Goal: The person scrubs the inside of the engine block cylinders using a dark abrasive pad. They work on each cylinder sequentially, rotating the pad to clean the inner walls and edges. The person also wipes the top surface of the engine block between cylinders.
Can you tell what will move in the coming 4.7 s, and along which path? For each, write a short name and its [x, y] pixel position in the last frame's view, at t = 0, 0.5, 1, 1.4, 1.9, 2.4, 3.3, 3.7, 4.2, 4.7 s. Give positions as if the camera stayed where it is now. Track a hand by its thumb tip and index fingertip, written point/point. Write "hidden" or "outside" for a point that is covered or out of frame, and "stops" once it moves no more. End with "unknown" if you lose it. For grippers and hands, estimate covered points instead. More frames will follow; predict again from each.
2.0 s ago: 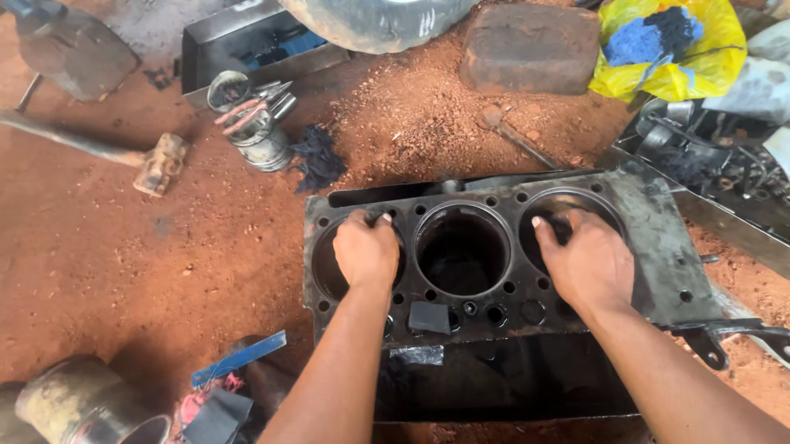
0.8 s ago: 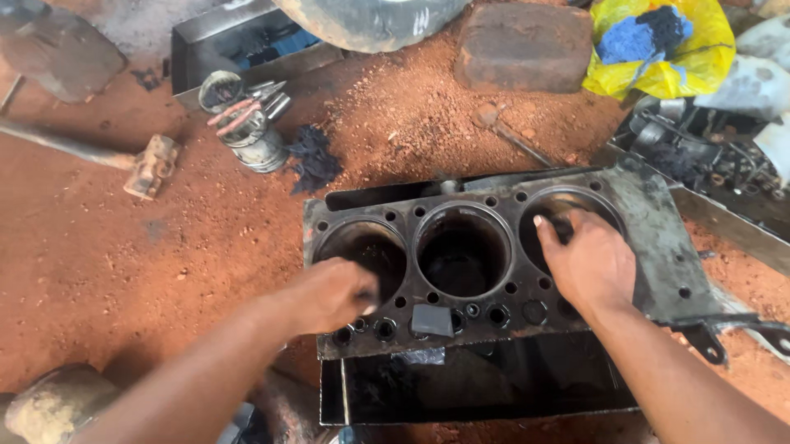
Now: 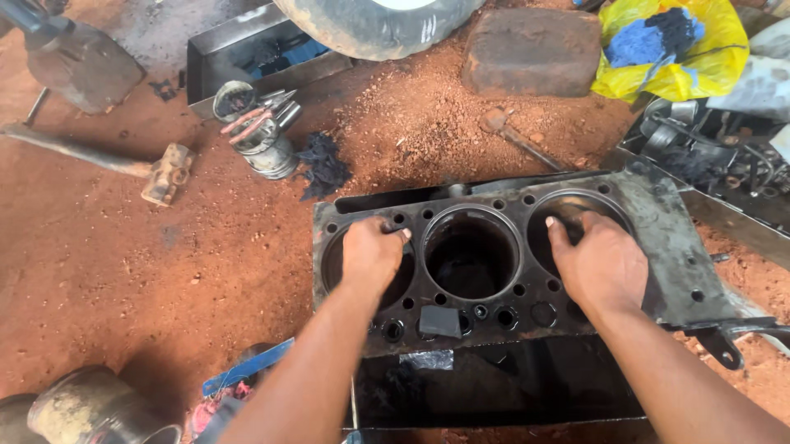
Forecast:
dark abrasive pad: [394, 231] [400, 242] [400, 239] [387, 254] [439, 292] [510, 295] [513, 309] [457, 279] hidden hidden
dark abrasive pad: [571, 228] [570, 230] [571, 227] [576, 224] [563, 257] [543, 303] [546, 311] [610, 279] hidden hidden
left hand: [412, 233]/[400, 234] [417, 245]/[407, 247] [417, 244]/[404, 241] [393, 255]/[388, 247] [439, 271]/[445, 262] [516, 295]/[508, 287] [537, 330]/[518, 322] [479, 289]/[456, 263] [346, 263]/[310, 251] [350, 266]/[314, 258]
right hand: [549, 221]/[579, 221] [551, 219]/[580, 226] [553, 218]/[581, 221] [550, 220]/[573, 209] [440, 325]/[448, 279] [524, 334]/[542, 288] [534, 348]/[533, 290] [594, 300]/[600, 281] [489, 369]/[530, 303] [484, 315]/[521, 254]

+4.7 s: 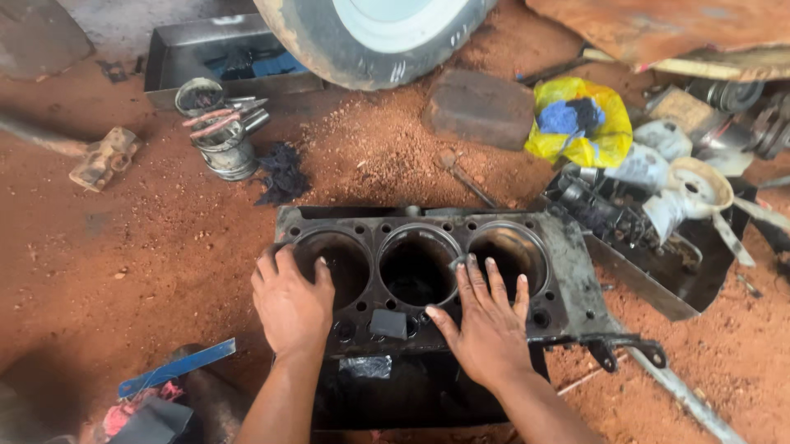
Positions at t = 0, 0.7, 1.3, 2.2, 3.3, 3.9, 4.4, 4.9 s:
left hand: [320, 269]/[286, 258] [324, 275]/[295, 263] [323, 274]/[295, 262] [322, 281]/[294, 272] [324, 272]/[296, 263] [326, 275]/[299, 266] [325, 274]/[300, 264] [330, 269]/[302, 260]
right hand: [433, 321]/[466, 273] [438, 347]/[476, 296] [454, 336]/[472, 296] [434, 366]/[467, 317] [474, 361]/[478, 341] [512, 355]/[512, 336] [485, 359]/[490, 342] [485, 352]/[490, 347]

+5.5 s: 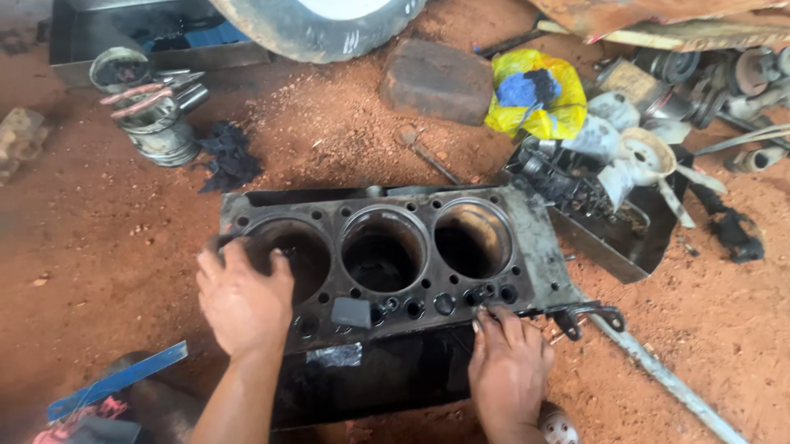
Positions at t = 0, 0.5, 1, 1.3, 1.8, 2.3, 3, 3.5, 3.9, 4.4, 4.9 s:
left hand: [278, 255]/[243, 246] [283, 253]/[243, 245] [287, 253]/[246, 243] [284, 256]/[242, 247] [286, 251]/[245, 241] [279, 254]/[238, 244] [277, 255]/[242, 249] [283, 256]/[249, 247] [299, 265]/[263, 250] [293, 263]/[258, 250] [297, 264]/[263, 255]
right hand: [465, 332]/[470, 316] [429, 346]/[433, 321] [390, 355]/[395, 338] [469, 330]/[480, 318] [395, 345]/[398, 321] [382, 361]/[381, 338] [364, 360]/[365, 336] [314, 365]/[305, 335] [315, 369]/[319, 348] [401, 375]/[402, 359] [448, 339]/[455, 325]

